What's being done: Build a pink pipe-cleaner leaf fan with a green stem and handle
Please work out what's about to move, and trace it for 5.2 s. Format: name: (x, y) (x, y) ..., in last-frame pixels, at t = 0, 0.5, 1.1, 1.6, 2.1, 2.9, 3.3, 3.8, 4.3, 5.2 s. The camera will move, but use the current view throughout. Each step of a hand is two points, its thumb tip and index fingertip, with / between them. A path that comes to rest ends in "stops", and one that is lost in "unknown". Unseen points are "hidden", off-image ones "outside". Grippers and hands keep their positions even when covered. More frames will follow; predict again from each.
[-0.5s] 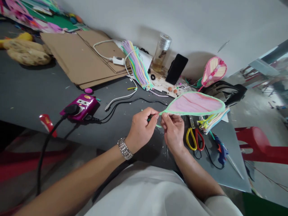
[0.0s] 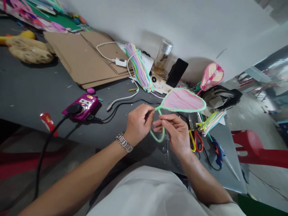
pink pipe-cleaner leaf fan with green stem: (182, 101) (179, 125) (195, 144) (220, 163) (259, 127) (215, 63) (197, 75) (188, 85) (203, 122) (256, 194)
left hand: (154, 112)/(156, 113) (154, 120)/(155, 123) (152, 133)/(161, 136) (158, 137)/(168, 141) (165, 128)/(161, 136) (156, 110)/(150, 117) (153, 105)/(150, 110) (148, 105)/(148, 110) (151, 120)/(155, 122) (176, 148)/(181, 153)
right hand: (162, 121)/(162, 117) (162, 117)/(164, 123) (153, 124)/(165, 121) (170, 121)/(159, 110) (172, 119)/(173, 105) (159, 109)/(159, 110) (155, 115)/(157, 108) (155, 119)/(148, 120) (158, 107)/(167, 115) (175, 141)/(185, 137)

